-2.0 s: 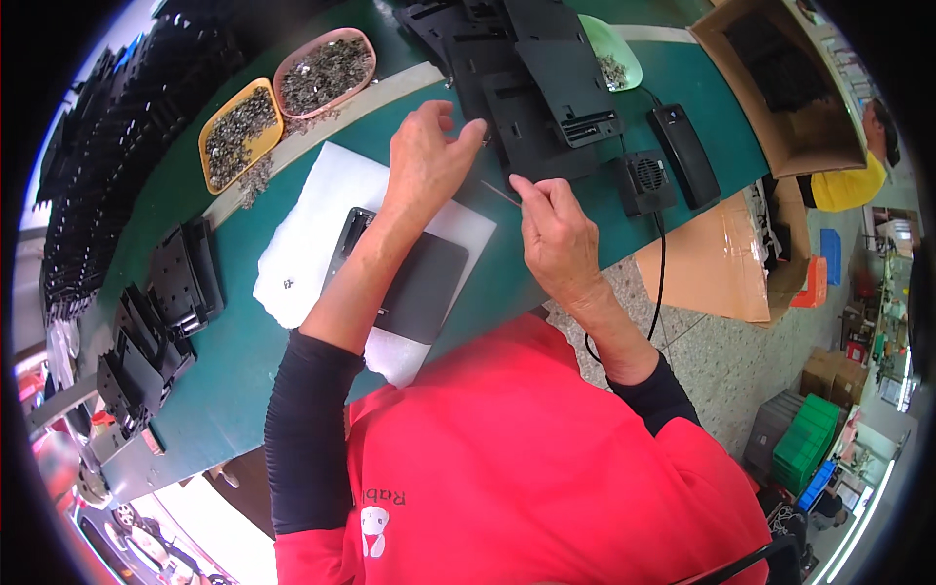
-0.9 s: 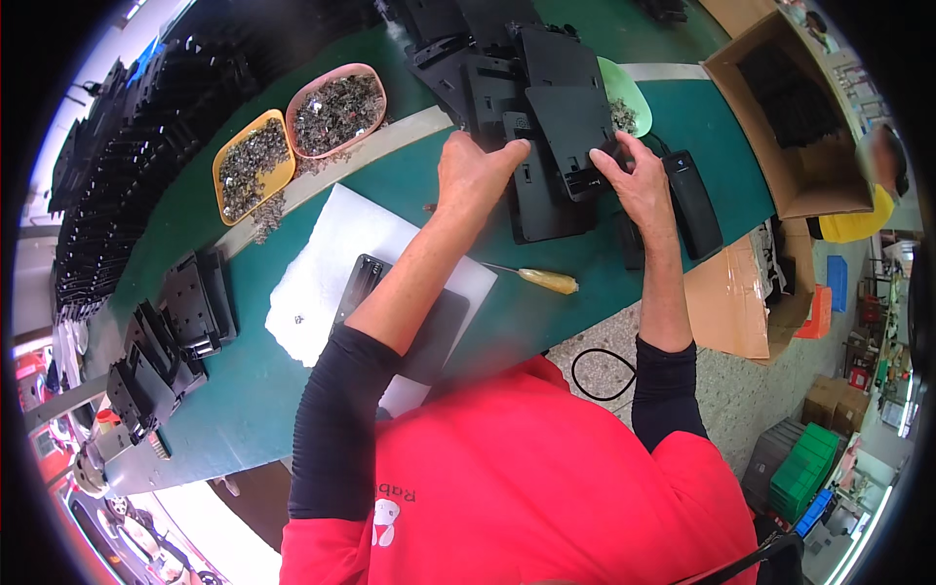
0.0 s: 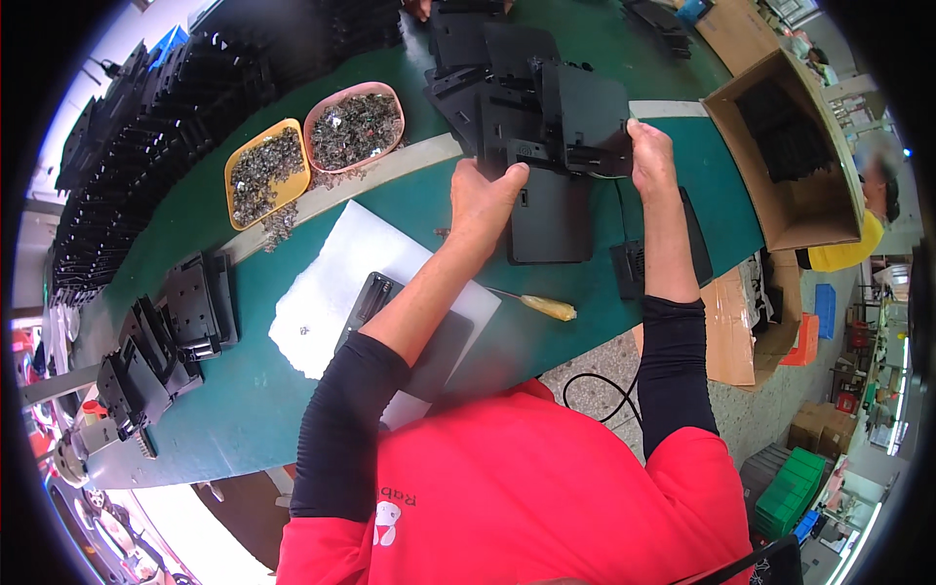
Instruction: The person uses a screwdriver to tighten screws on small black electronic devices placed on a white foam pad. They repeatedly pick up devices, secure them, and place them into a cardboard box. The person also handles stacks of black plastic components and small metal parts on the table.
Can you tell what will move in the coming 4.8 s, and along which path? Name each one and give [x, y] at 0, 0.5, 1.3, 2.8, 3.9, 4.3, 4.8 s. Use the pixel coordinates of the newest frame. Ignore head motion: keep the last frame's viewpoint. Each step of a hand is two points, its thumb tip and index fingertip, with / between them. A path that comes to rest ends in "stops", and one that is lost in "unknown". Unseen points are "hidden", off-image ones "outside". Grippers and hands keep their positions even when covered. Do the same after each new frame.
small stack of black plastic plates: [592, 120] [575, 120] [572, 97] [572, 80] [590, 36] [575, 50] [563, 25]
stack of black plastic plates: [548, 205] [546, 203] [524, 168] [500, 140] [465, 93] [469, 84] [480, 72]
left hand: [516, 168]/[489, 168] [523, 170]/[493, 168] [491, 134]/[470, 140] [467, 106]/[442, 124] [427, 71]/[420, 88] [428, 66]/[421, 83] [450, 55]/[438, 74]
right hand: [627, 116]/[618, 120] [591, 106]/[605, 109] [590, 87]/[597, 89] [579, 71]/[580, 85] [603, 29]/[596, 42] [585, 42]/[583, 59] [571, 23]/[562, 35]

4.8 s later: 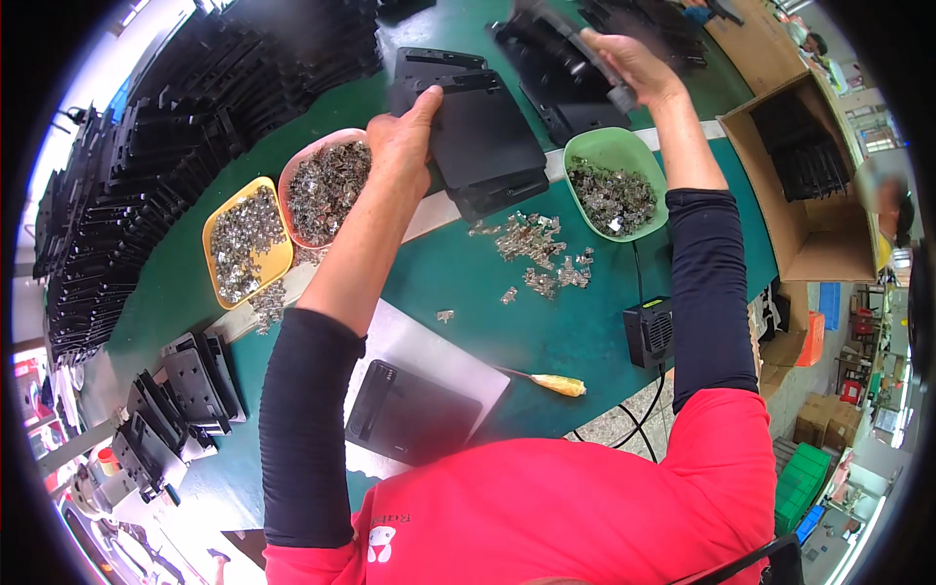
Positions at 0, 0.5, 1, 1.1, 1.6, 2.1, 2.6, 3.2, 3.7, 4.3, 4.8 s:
small stack of black plastic plates: [573, 51] [515, 12] outside outside outside outside outside outside hidden hidden hidden
stack of black plastic plates: [475, 129] [494, 55] [481, 12] [482, 11] outside outside outside hidden hidden hidden hidden
black plastic plate: [494, 190] [494, 190] [494, 190] [494, 190] [488, 164] [486, 155] [469, 105] [481, 109] [478, 117] [475, 106] [469, 101]
black plastic plate: [573, 102] [573, 102] [573, 102] [573, 102] [566, 102] [551, 111] [544, 111] [497, 109] [496, 102] [478, 127] [469, 124]
left hand: [436, 88]/[424, 108] [466, 13]/[462, 33] outside outside [449, 152]/[420, 123] [449, 148]/[411, 129] [445, 84]/[446, 80] [460, 83]/[444, 81] [453, 87]/[438, 98] [443, 87]/[420, 101] [446, 82]/[433, 94]
right hand: [577, 38]/[565, 50] [540, 18]/[545, 23] [526, 1]/[541, 4] outside/[549, 2] [576, 118]/[610, 89] [569, 115]/[600, 101] [544, 105]/[557, 83] [522, 77]/[522, 80] [516, 89]/[526, 101] [482, 102]/[506, 99] [481, 99]/[503, 81]

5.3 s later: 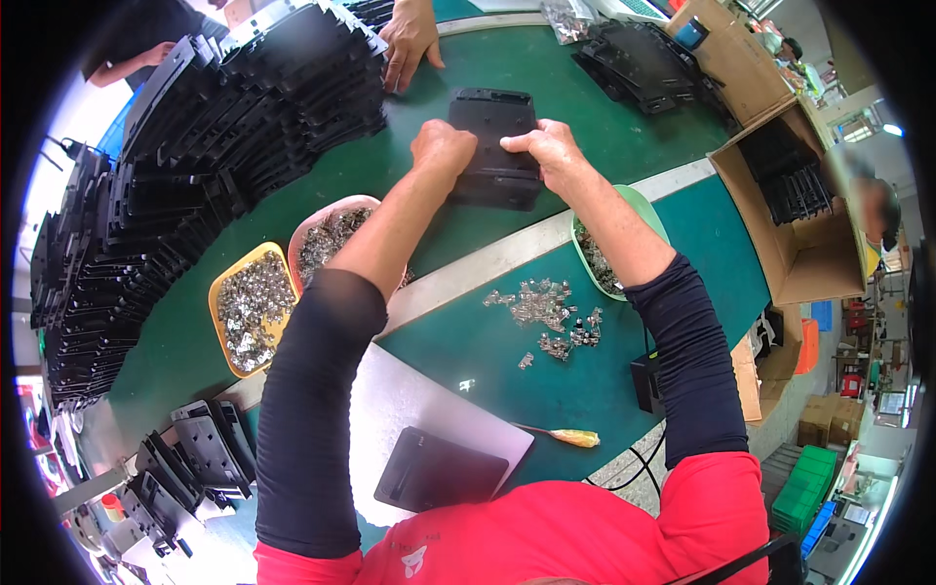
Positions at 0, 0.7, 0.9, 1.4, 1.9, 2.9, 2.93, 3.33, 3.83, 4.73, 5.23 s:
black plastic plate: [493, 149] [537, 61] [544, 43] [544, 43] [544, 43] [544, 43] [544, 43] [544, 43] hidden hidden hidden
black plastic plate: [494, 171] [534, 98] [548, 82] [548, 82] [548, 82] [548, 82] [548, 82] [548, 82] hidden hidden hidden
left hand: [468, 138]/[454, 143] [479, 215]/[460, 174] [458, 253]/[445, 211] [448, 297]/[440, 251] [453, 386]/[449, 341] [421, 494]/[408, 473] [416, 496]/[402, 475] [422, 491]/[411, 473] [420, 492]/[411, 478] [426, 480]/[413, 463] [436, 490]/[423, 473]
right hand: [503, 142]/[515, 128] [559, 55]/[578, 54] [491, 82]/[511, 64] [544, 82]/[551, 66] [645, 101]/[663, 92] [623, 121]/[629, 111] [647, 113]/[652, 107] [697, 126]/[700, 120] [608, 157]/[499, 43] [415, 571]/[368, 537] outside

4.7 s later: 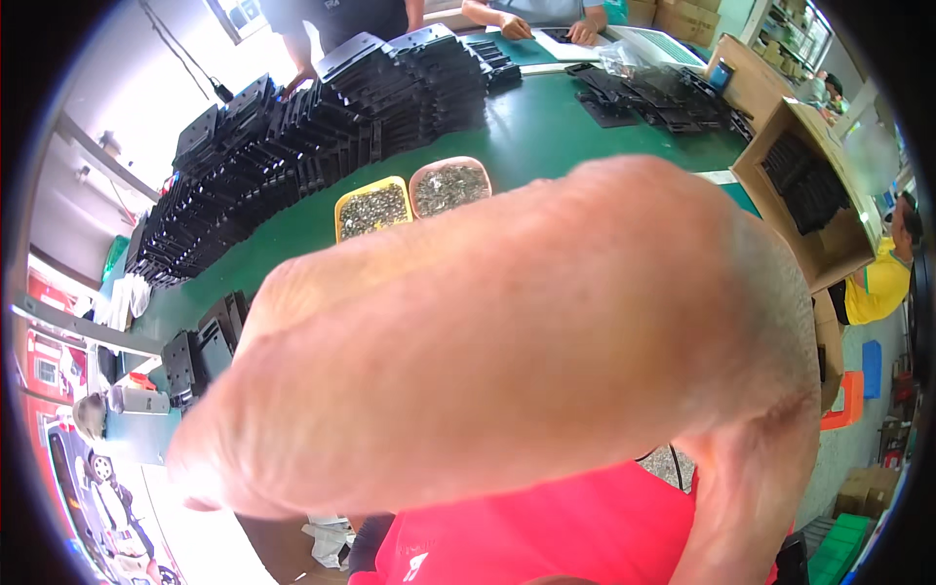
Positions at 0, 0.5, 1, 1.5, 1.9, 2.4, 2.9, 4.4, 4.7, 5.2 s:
yellow-handled screwdriver: [588, 338] [588, 338] [588, 338] [588, 338] [588, 338] [588, 338] [588, 338] [513, 294] [526, 296] [508, 310]
small metal clip: hidden hidden hidden [517, 280] [517, 278] [474, 323] [480, 342] [440, 301] hidden hidden
left hand: [466, 385]/[459, 367] [473, 383]/[466, 369] [467, 388]/[462, 372] [470, 385]/[465, 369] [471, 385]/[466, 369] [469, 348]/[470, 341] [474, 340]/[479, 334] [444, 305]/[442, 293] [490, 255]/[487, 228] [469, 325]/[455, 311]
right hand: [437, 385]/[409, 351] [419, 392]/[381, 347] [506, 349]/[438, 300] [528, 281]/[528, 273] [526, 280]/[521, 272] [491, 320]/[493, 316] [588, 315]/[591, 306] [494, 301]/[498, 297] [504, 303]/[506, 300] [514, 310]/[504, 305]

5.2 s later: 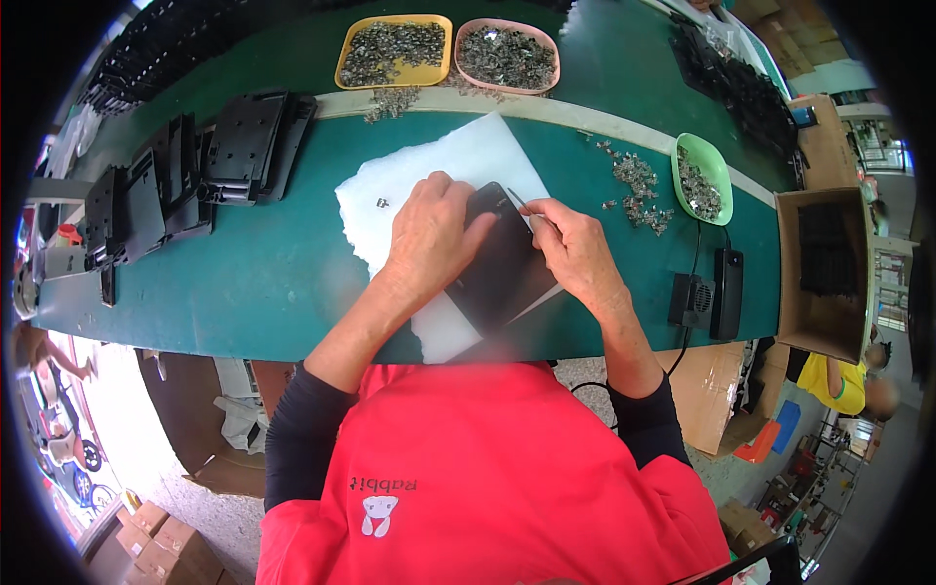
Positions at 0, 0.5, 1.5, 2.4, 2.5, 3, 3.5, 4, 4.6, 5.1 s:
yellow-handled screwdriver: [532, 218] [504, 202] [474, 169] [474, 173] [475, 171] [478, 180] [468, 180] [478, 172] [457, 170] [484, 174]
black plastic hinged device: [494, 260] [472, 248] [480, 250] [478, 254] [475, 251] [469, 266] [465, 265] [471, 268] [463, 252] [486, 267]
left hand: [479, 217]/[466, 195] [443, 204]/[433, 184] [445, 210]/[434, 190] [445, 205]/[433, 191] [442, 205]/[430, 193] [442, 207]/[444, 195] [442, 205]/[434, 208] [449, 212]/[448, 202] [437, 193]/[438, 175] [466, 189]/[468, 179]
right hand: [541, 220]/[529, 209] [511, 208]/[499, 189] [458, 186]/[473, 189] [467, 190]/[468, 186] [468, 190]/[467, 183] [471, 197]/[469, 183] [472, 189]/[470, 183] [466, 179]/[468, 172] [457, 183]/[456, 190] [482, 180]/[481, 178]

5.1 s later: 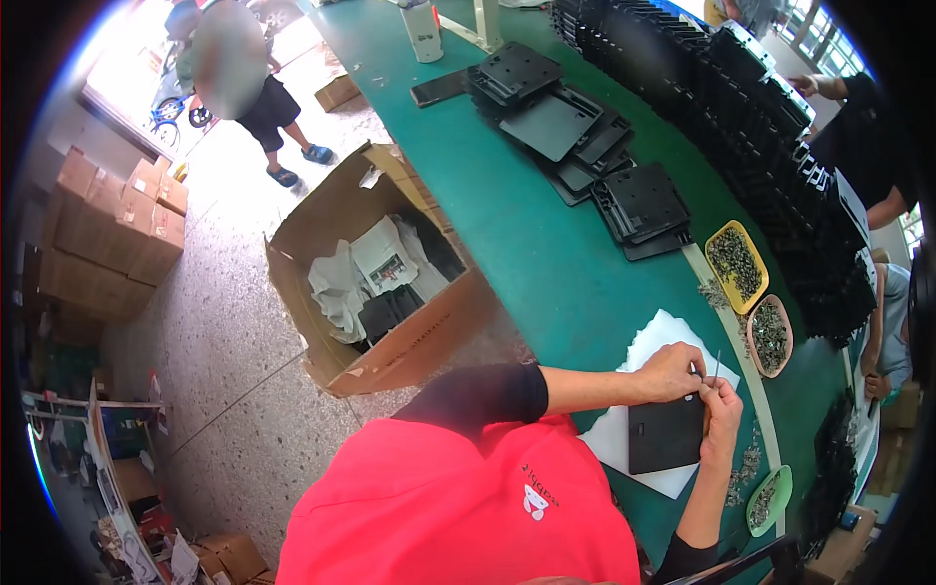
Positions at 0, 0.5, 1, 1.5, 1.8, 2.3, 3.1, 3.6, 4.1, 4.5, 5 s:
yellow-handled screwdriver: [714, 386] [698, 408] [693, 397] [686, 393] [687, 392] [686, 391] [687, 391] [685, 397] [690, 390] [689, 392] [683, 394]
black plastic hinged device: [665, 429] [664, 421] [659, 416] [658, 416] [657, 416] [657, 418] [660, 416] [657, 418] [657, 406] [668, 404] [666, 408]
left hand: [695, 381]/[697, 377] [686, 377]/[688, 369] [670, 386]/[681, 362] [664, 389]/[684, 363] [660, 392]/[689, 378] [660, 395]/[688, 381] [665, 391]/[686, 368] [664, 393]/[685, 362] [663, 374]/[678, 350] [662, 390]/[669, 353] [663, 385]/[670, 353]
right hand: [704, 386]/[703, 384] [697, 416]/[699, 399] [688, 419]/[695, 390] [686, 410]/[693, 386] [684, 413]/[691, 386] [679, 423]/[691, 389] [685, 414]/[693, 381] [682, 424]/[690, 394] [684, 413]/[689, 401] [690, 402]/[693, 385] [677, 418]/[687, 393]

